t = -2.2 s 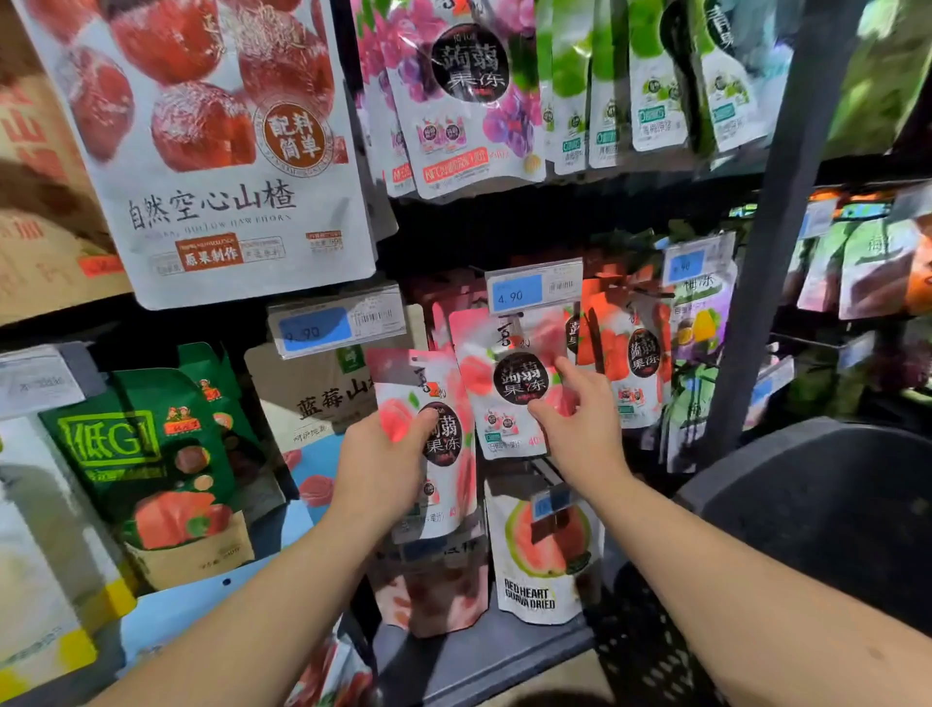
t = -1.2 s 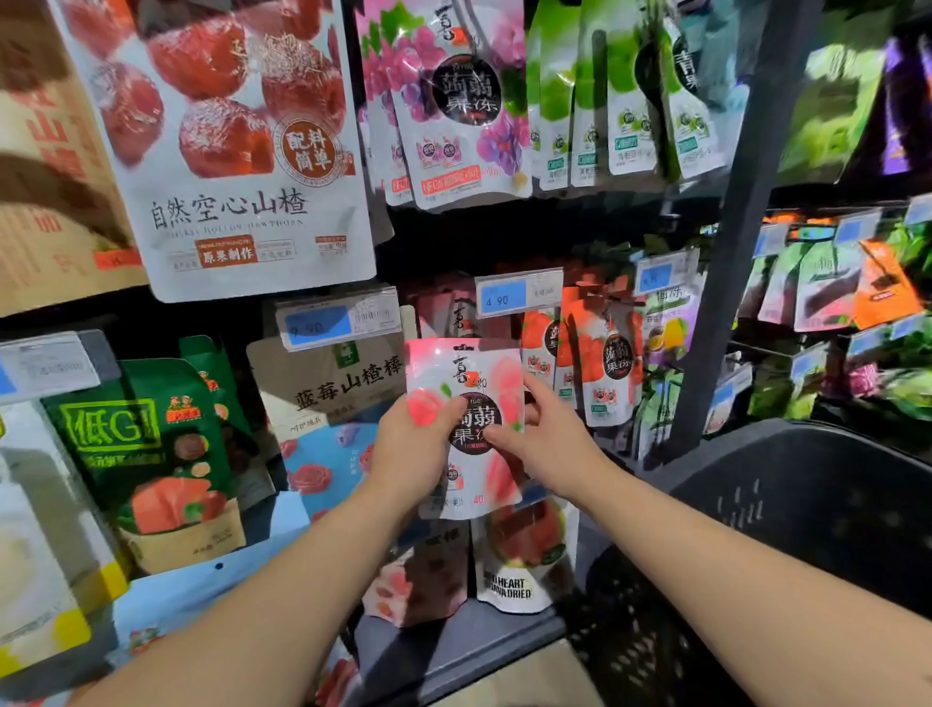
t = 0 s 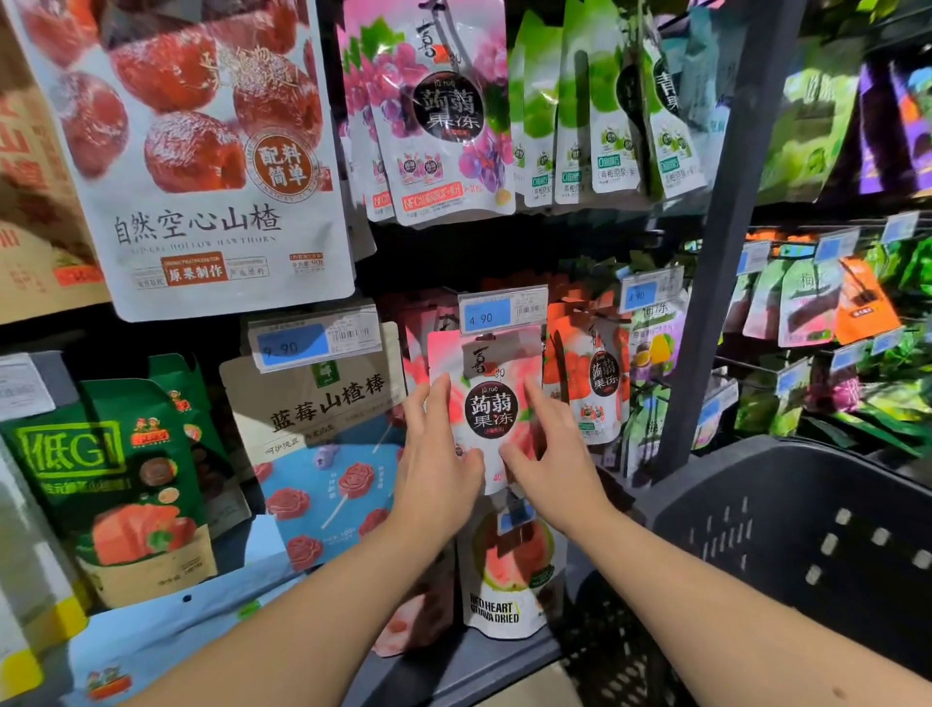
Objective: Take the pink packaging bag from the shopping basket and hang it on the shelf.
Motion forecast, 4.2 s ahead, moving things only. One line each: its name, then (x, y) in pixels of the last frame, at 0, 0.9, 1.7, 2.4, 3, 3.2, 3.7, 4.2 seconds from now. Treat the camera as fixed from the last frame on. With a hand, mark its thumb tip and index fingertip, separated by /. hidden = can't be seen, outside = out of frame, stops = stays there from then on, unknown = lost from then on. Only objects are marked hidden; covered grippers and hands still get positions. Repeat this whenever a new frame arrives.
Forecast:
pink peach jelly pouch: (488, 410) (470, 382) (459, 379) stops
pink peach jelly pouch: hidden hidden hidden outside outside outside (714, 702) (780, 656)
left hand: (473, 450)/(447, 376) (454, 430)/(450, 358) (826, 636)/(825, 646) outside/(811, 691) outside outside/(779, 686) (789, 695)/outside outside/(920, 678)
right hand: (509, 439)/(530, 370) (528, 424)/(519, 370) outside outside outside outside outside outside

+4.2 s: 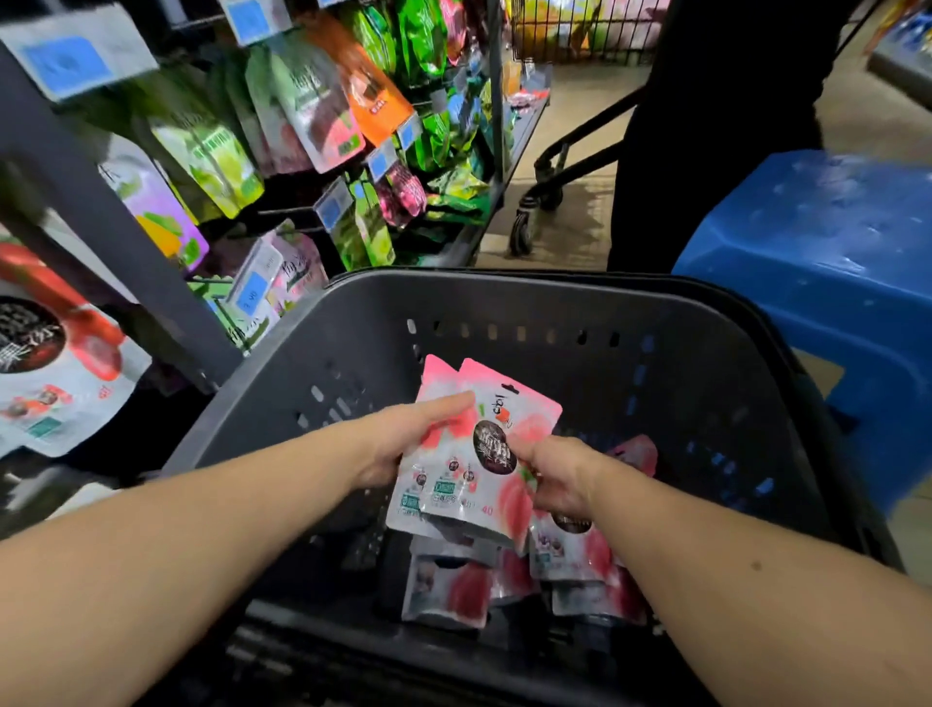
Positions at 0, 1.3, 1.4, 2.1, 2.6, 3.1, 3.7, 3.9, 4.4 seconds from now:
pink peach jelly pouch: (491, 452) (455, 471) (453, 471) (451, 417) (354, 351) (122, 526) hidden hidden outside
pink peach jelly pouch: (430, 464) (427, 483) (426, 484) (422, 439) (334, 383) (194, 504) hidden hidden hidden
pink peach jelly pouch: (568, 532) (571, 517) (573, 518) (563, 424) (472, 304) (304, 406) outside outside outside
left hand: (476, 409)/(480, 435) (460, 460)/(442, 461) (459, 461)/(440, 462) (454, 410)/(445, 419) (365, 331)/(328, 356) (110, 390)/(188, 431) unknown
right hand: (512, 450)/(507, 460) (597, 478)/(639, 480) (595, 497)/(630, 495) (605, 414)/(575, 417) (518, 293)/(496, 275) (266, 447)/(276, 397) unknown

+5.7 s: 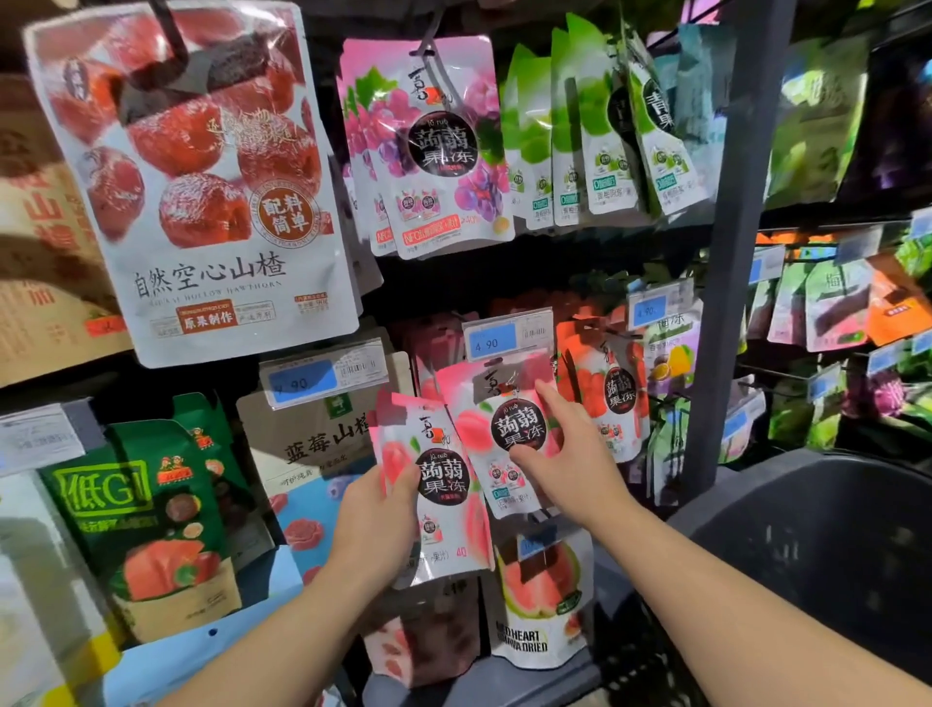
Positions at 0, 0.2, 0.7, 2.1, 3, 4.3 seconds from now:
pink peach jelly pouch: (435, 487) (423, 490) (408, 486) (494, 449) (510, 438) (460, 359)
pink peach jelly pouch: hidden hidden hidden (431, 514) (445, 511) (474, 473)
pink peach jelly pouch: (508, 431) (499, 425) (470, 400) (443, 346) (443, 346) hidden
left hand: (408, 459)/(405, 501) (396, 460)/(387, 503) (380, 458)/(367, 499) (449, 453)/(438, 488) (463, 460)/(445, 495) (464, 438)/(469, 456)
right hand: (515, 448)/(539, 379) (506, 439)/(518, 386) (481, 419)/(498, 380) (519, 473)/(534, 391) (535, 461)/(551, 394) (518, 437)/(514, 411)

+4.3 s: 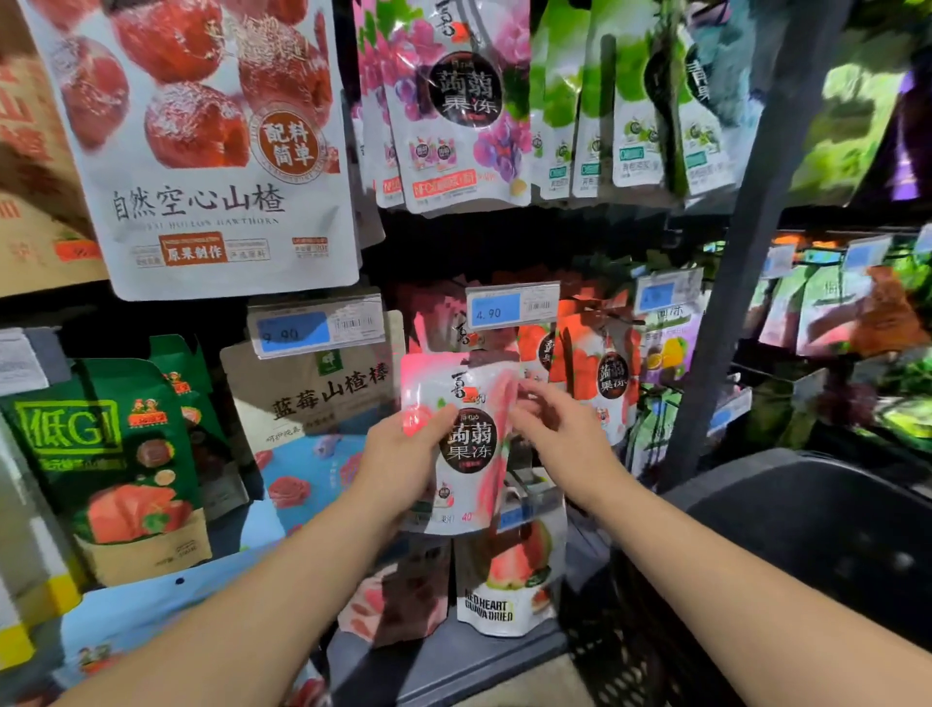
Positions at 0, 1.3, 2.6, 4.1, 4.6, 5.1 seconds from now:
pink peach jelly pouch: (462, 443) (499, 406) (476, 379) hidden hidden hidden
left hand: (455, 408)/(458, 427) (481, 430)/(466, 382) (479, 432)/(449, 358) outside unknown
right hand: (510, 411)/(509, 385) (536, 394)/(559, 342) (512, 420)/(512, 382) outside outside outside

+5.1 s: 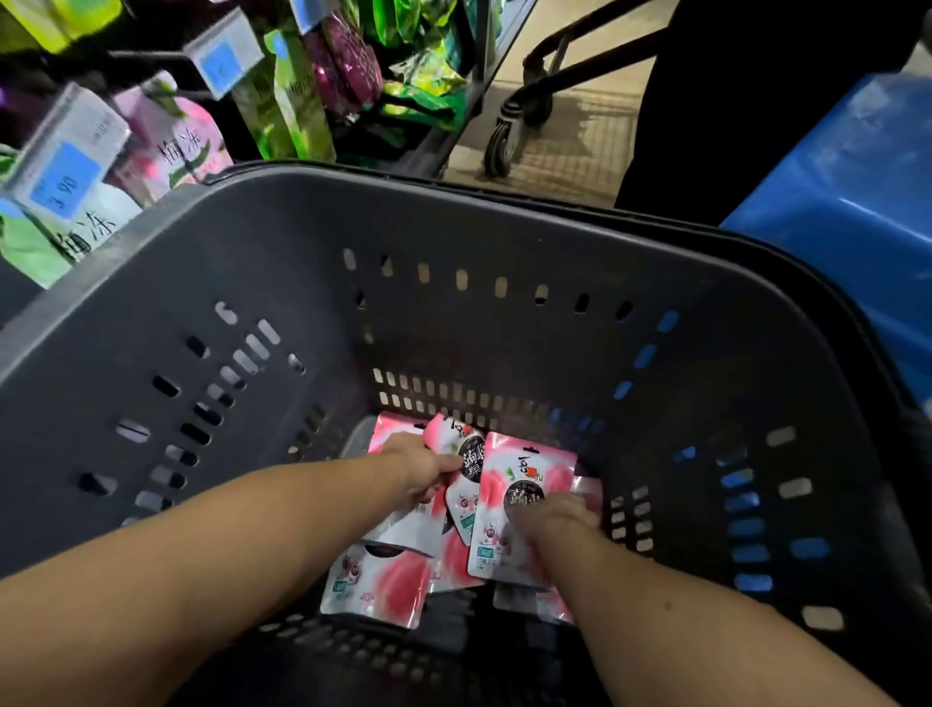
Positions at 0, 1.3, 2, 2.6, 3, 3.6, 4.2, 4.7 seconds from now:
pink peach jelly pouch: (521, 507) (437, 473) (439, 479) (426, 482) (423, 454) (347, 429) (251, 473) outside
pink peach jelly pouch: (408, 485) (370, 484) (375, 510) (371, 508) (362, 478) (240, 517) (137, 570) hidden
pink peach jelly pouch: (553, 576) (553, 576) (553, 576) (509, 555) (522, 514) (545, 406) (427, 452) outside
left hand: (461, 467)/(445, 479) (409, 383)/(422, 433) (446, 487)/(421, 471) (425, 485)/(410, 475) (429, 461)/(403, 453) (344, 400)/(289, 418) (272, 378)/(252, 471) outside
right hand: (517, 499)/(559, 514) (433, 490)/(436, 488) (470, 490)/(475, 492) (511, 537)/(533, 534) (527, 478)/(537, 472) (562, 354)/(552, 358) (404, 417)/(399, 414) (139, 493)/(122, 384)

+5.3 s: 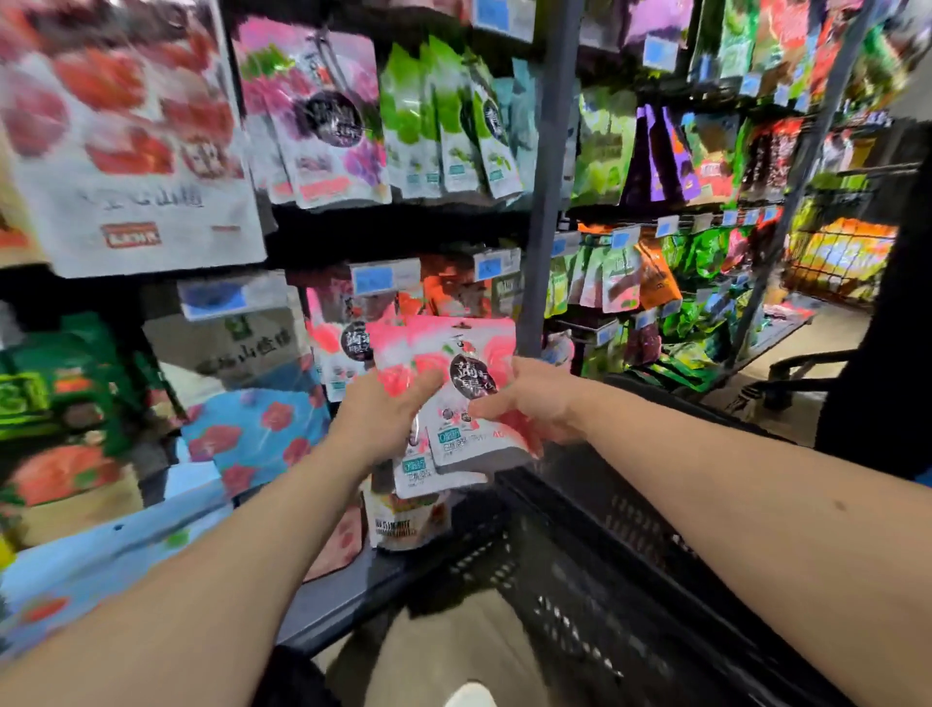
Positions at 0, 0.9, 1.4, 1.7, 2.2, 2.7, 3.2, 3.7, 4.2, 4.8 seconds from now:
pink peach jelly pouch: (412, 415) (329, 403) (352, 403) (336, 415) (325, 414) (295, 421) (303, 425) (344, 397) (347, 386) (387, 363)
pink peach jelly pouch: hidden hidden hidden hidden hidden hidden hidden hidden (313, 429) (299, 415)
pink peach jelly pouch: (469, 391) (377, 369) (402, 344) (393, 345) (389, 346) (366, 342) (360, 331) (358, 298) stops
left hand: (439, 367)/(404, 411) (343, 368)/(325, 414) (341, 368)/(329, 412) (321, 376)/(306, 421) (312, 378)/(298, 425) (278, 385)/(257, 430) (286, 392)/(265, 431) (323, 368)/(314, 402) (321, 366)/(319, 402) (289, 370)/(287, 405)
right hand: (465, 420)/(472, 393) (383, 407)/(386, 342) (406, 381)/(411, 323) (394, 382)/(402, 325) (389, 383)/(401, 321) (379, 385)/(382, 350) (384, 376)/(374, 361) (380, 357)/(379, 329) (371, 406)/(365, 335) (411, 377)/(413, 324)

